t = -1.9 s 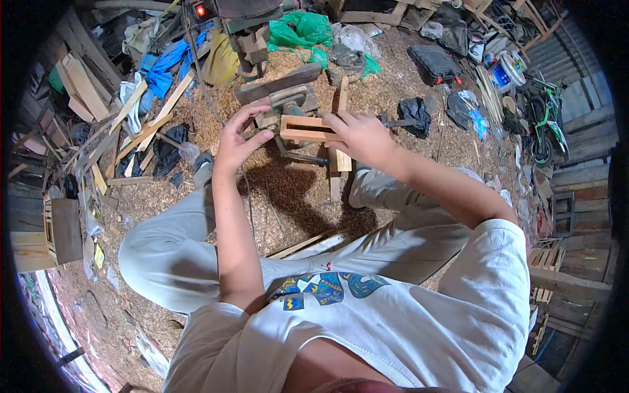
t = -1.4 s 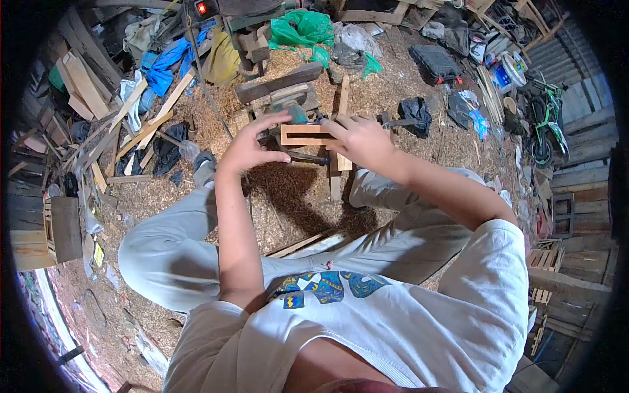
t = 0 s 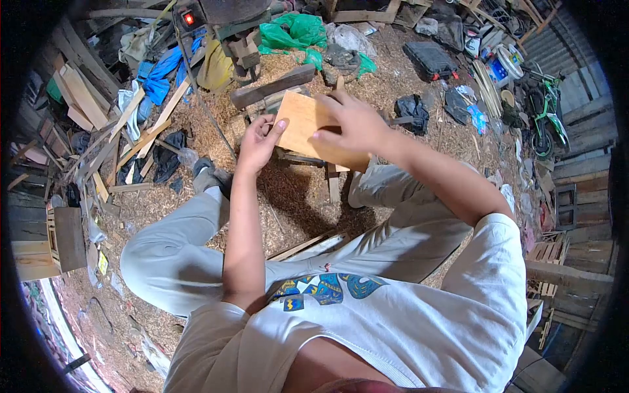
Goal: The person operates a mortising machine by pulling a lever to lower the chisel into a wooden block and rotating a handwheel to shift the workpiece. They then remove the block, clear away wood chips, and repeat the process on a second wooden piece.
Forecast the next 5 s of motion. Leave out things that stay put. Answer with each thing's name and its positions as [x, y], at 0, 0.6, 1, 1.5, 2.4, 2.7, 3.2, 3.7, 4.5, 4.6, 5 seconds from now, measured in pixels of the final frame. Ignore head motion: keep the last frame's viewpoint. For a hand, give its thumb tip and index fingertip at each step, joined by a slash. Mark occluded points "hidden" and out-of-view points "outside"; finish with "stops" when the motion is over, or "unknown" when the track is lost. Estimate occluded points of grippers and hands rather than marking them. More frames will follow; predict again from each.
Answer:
wooden block with mortise slots: [319, 131] [322, 107] [321, 110] [319, 108] [316, 62] [305, 61] [300, 61] stops
left hand: [283, 123]/[281, 118] [266, 106]/[267, 99] [277, 130]/[276, 97] [280, 128]/[275, 99] [279, 139]/[266, 124] [277, 141]/[262, 130] [281, 152]/[265, 141] [282, 160]/[270, 146] [272, 145]/[266, 122] [271, 144]/[266, 120] [269, 150]/[268, 122]
right hand: [318, 138]/[324, 104] [328, 119]/[322, 98] [326, 119]/[316, 97] [325, 121]/[313, 95] [312, 65]/[303, 51] [306, 66]/[297, 54] [301, 68]/[290, 54] stops

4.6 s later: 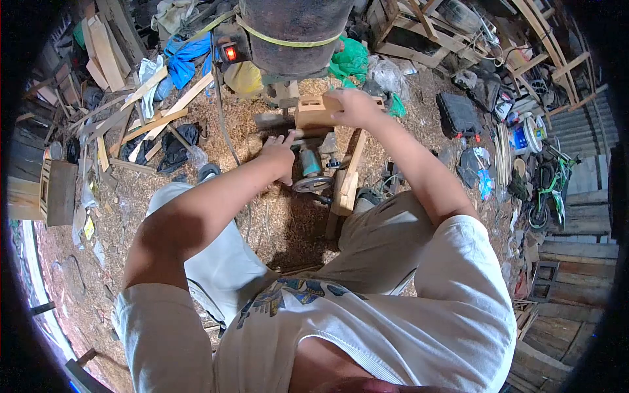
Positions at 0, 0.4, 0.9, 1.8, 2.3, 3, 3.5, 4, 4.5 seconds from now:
wooden block with mortise slots: [335, 112] [337, 112] [332, 116] [320, 120] [311, 121] [312, 119] [311, 119] [312, 121] [315, 122]
left hand: [285, 185]/[286, 156] [283, 191]/[287, 159] [278, 194]/[282, 162] [280, 195]/[279, 164] [279, 192]/[275, 165] [278, 179]/[279, 158] [284, 178]/[280, 156] [274, 189]/[269, 163] [263, 211]/[258, 186]
right hand: [337, 117]/[329, 97] [337, 117]/[329, 96] [332, 123]/[324, 103] [315, 126]/[309, 108] [307, 127]/[301, 110] [311, 126]/[306, 111] [313, 126]/[306, 111] [319, 125]/[314, 99] [310, 160]/[333, 137]

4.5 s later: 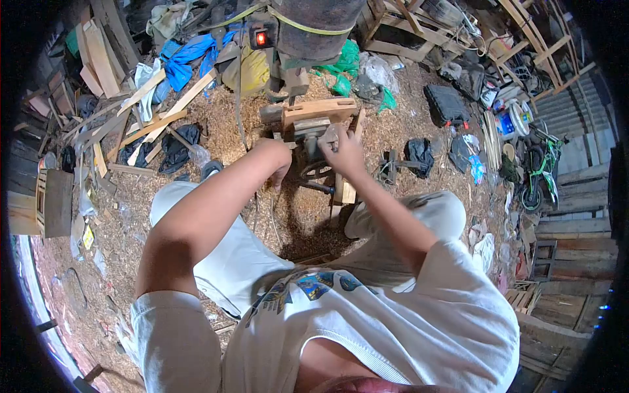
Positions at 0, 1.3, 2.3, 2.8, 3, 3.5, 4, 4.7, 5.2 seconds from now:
right hand: [318, 145]/[337, 123] [306, 165]/[331, 156] [296, 183]/[313, 158] [312, 163]/[338, 154] [312, 163]/[336, 158] [304, 171]/[332, 152] [306, 167]/[339, 155] [305, 179]/[334, 156] [306, 173]/[338, 157]

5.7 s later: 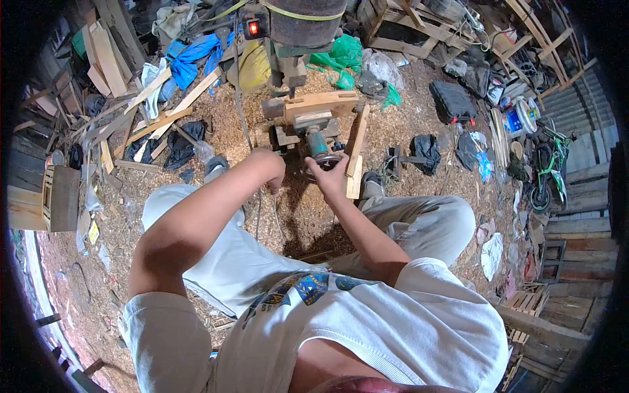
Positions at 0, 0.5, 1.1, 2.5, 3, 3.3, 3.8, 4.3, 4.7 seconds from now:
left hand: [273, 199]/[268, 179] [274, 199]/[267, 179] [276, 201]/[269, 180] [296, 165]/[293, 147] [306, 172]/[300, 152] [305, 167]/[296, 152] [309, 186]/[296, 167] [300, 191]/[290, 174] [305, 186]/[299, 171]
right hand: [311, 157]/[334, 153] [317, 153]/[330, 158] [316, 153]/[331, 157] outside outside outside outside outside outside

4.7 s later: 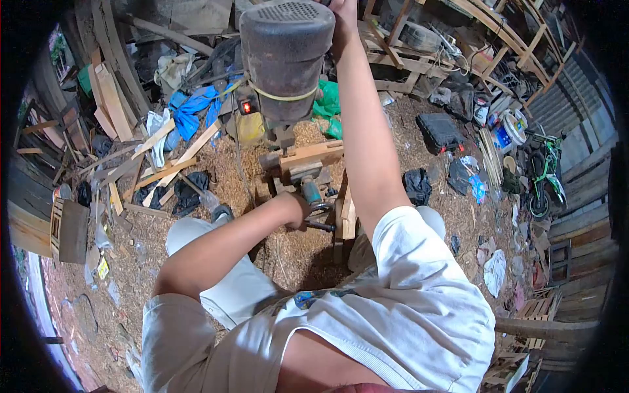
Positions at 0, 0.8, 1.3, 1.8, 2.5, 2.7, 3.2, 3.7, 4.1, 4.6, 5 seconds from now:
green lever with black grip: hidden hidden outside [341, 22] [374, 117] [374, 114] [382, 103] [382, 123] [365, 179] [383, 106] [353, 22]
left hand: [301, 231]/[295, 219] [320, 213]/[310, 208] stops
right hand: outside outside outside [363, 14]/[333, 18] [415, 100]/[386, 109] [409, 110]/[391, 126] [431, 66]/[398, 107] [434, 111]/[404, 133] [412, 217]/[380, 218] [439, 98]/[400, 108] [335, 76]/[344, 53]

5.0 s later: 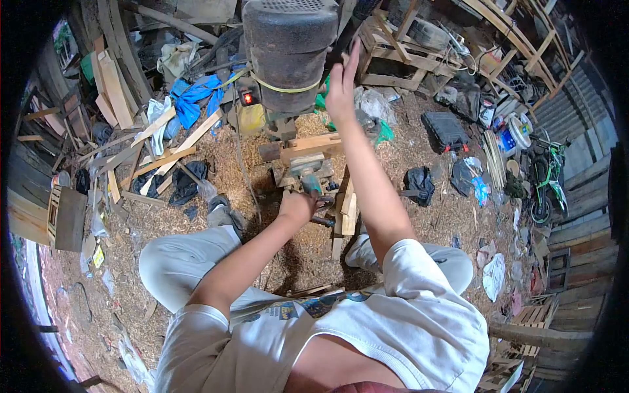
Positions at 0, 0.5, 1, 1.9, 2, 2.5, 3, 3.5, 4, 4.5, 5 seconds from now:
green lever with black grip: [362, 12] hidden hidden hidden hidden outside outside outside outside outside [384, 53]
left hand: [320, 204]/[310, 199] [318, 204]/[310, 199] [322, 204]/[311, 199] [318, 201]/[309, 200] [319, 202]/[310, 201] [319, 201]/[309, 196] [314, 204]/[306, 195] [322, 205]/[312, 197] [321, 202]/[312, 188] [325, 151]/[326, 120] [307, 143]/[311, 110]
right hand: [342, 62]/[352, 40] [341, 34]/[318, 34] [355, 195]/[351, 195] [309, 218]/[322, 221] [311, 216]/[322, 220] [348, 165]/[351, 173] outside outside outside outside [411, 13]/[391, 48]

